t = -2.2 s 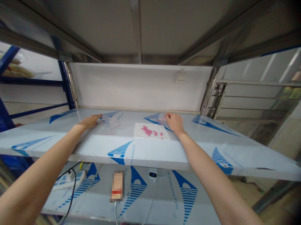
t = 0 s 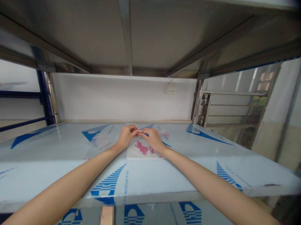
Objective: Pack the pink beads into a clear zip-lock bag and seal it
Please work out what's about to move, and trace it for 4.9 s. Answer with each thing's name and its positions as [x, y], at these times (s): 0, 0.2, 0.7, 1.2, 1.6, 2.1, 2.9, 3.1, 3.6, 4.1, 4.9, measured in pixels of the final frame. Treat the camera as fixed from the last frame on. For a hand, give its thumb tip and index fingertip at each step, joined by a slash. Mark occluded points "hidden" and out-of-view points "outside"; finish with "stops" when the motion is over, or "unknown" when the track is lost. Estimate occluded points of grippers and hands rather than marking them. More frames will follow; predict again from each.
clear zip-lock bag: [137, 133] [139, 130] [139, 130] [140, 129] [141, 131] [142, 131] [145, 132] [143, 135] [144, 135] [144, 136] [146, 135]
left hand: [142, 130]/[139, 134] [140, 129]/[141, 132] [142, 133]/[142, 134] [140, 133]/[140, 135] [141, 132]/[140, 134] [142, 135]/[141, 135] [146, 141]/[149, 126] stops
right hand: [139, 133]/[137, 135] [141, 131]/[138, 134] [141, 130]/[142, 137] [142, 132]/[143, 140] [142, 133]/[142, 139] [143, 135]/[143, 141] [147, 132]/[146, 135] [146, 134]/[145, 137] [146, 132]/[144, 136] [144, 135]/[145, 139] [143, 132]/[145, 135]

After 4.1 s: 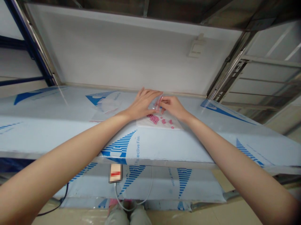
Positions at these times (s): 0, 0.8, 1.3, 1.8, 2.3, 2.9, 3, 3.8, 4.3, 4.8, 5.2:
clear zip-lock bag: [157, 104] [159, 102] [158, 103] [161, 103] [158, 100] [151, 102] [148, 104] [147, 104] [155, 96] [156, 97] [153, 95]
left hand: [160, 111]/[164, 94] [160, 109]/[165, 92] [160, 111]/[165, 97] [162, 112]/[166, 94] [158, 105]/[162, 90] [152, 104]/[154, 91] [152, 106]/[154, 94] [141, 101]/[142, 103] [151, 92]/[155, 93] [159, 100]/[166, 84] [156, 102]/[164, 84]
right hand: [157, 102]/[157, 106] [156, 99]/[158, 102] [152, 105]/[156, 105] [154, 98]/[157, 102] [159, 95]/[157, 90] [154, 105]/[150, 103] [153, 106]/[149, 104] [155, 104]/[152, 103] [155, 96]/[158, 82] [158, 94]/[154, 102] [153, 98]/[151, 107]

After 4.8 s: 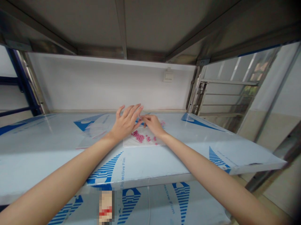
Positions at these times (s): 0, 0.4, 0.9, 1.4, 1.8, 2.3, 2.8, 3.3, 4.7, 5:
clear zip-lock bag: [139, 119] [136, 118] [137, 117] [132, 116] [128, 119] [130, 121] [129, 121] [134, 122] stops
left hand: [141, 122]/[144, 109] [139, 123]/[143, 109] [140, 123]/[141, 108] [138, 119]/[132, 105] [134, 114]/[129, 107] [135, 117]/[131, 110] [136, 117]/[132, 111] [140, 123]/[136, 115] [143, 124]/[139, 117] [144, 126]/[141, 117]
right hand: [140, 116]/[138, 123] [137, 120]/[136, 128] [137, 122]/[135, 127] [141, 118]/[137, 121] [137, 127]/[132, 123] [137, 129]/[135, 129] [138, 128]/[138, 129] [140, 115]/[139, 116] [149, 113]/[149, 113] [142, 119]/[141, 119]

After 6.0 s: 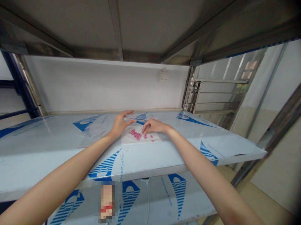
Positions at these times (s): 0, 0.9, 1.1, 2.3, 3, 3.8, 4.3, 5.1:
right hand: [144, 134]/[142, 134] [136, 117]/[135, 118] [135, 118]/[134, 118] [137, 116]/[135, 115] [136, 129]/[134, 129] [137, 117]/[137, 117] [141, 113]/[140, 113] [137, 127]/[136, 127]

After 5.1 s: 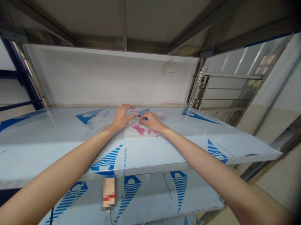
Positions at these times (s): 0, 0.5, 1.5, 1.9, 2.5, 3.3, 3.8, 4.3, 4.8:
right hand: [140, 122]/[140, 122] [140, 112]/[139, 112] [142, 111]/[141, 111] [141, 110]/[140, 111] [139, 125]/[137, 126] [141, 112]/[141, 112] [144, 112]/[141, 114] [137, 125]/[136, 125] [140, 116]/[139, 116]

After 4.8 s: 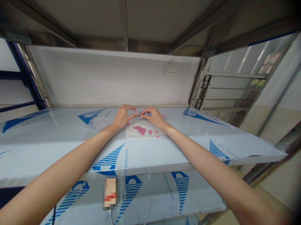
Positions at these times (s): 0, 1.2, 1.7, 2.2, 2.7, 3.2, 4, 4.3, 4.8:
clear zip-lock bag: [131, 116] [134, 117] [139, 113] [138, 116] [140, 115] [140, 115] [142, 116] [142, 117] [145, 119]
small bunch of pink beads: [128, 124] hidden [134, 120] [134, 125] [142, 123] [143, 123] [143, 124] [137, 127] [152, 128]
left hand: [139, 114]/[137, 110] [141, 115]/[139, 110] [139, 109]/[141, 105] [139, 107]/[139, 107] [137, 105]/[136, 108] [136, 106]/[136, 109] [138, 106]/[138, 109] [140, 108]/[139, 111] [142, 111]/[142, 115]
right hand: [141, 116]/[140, 116] [139, 113]/[138, 115] [143, 107]/[143, 108] [142, 111]/[140, 108] [145, 107]/[144, 100] [145, 106]/[145, 101] [145, 108]/[147, 102] [143, 108]/[143, 109] [143, 109]/[144, 110]

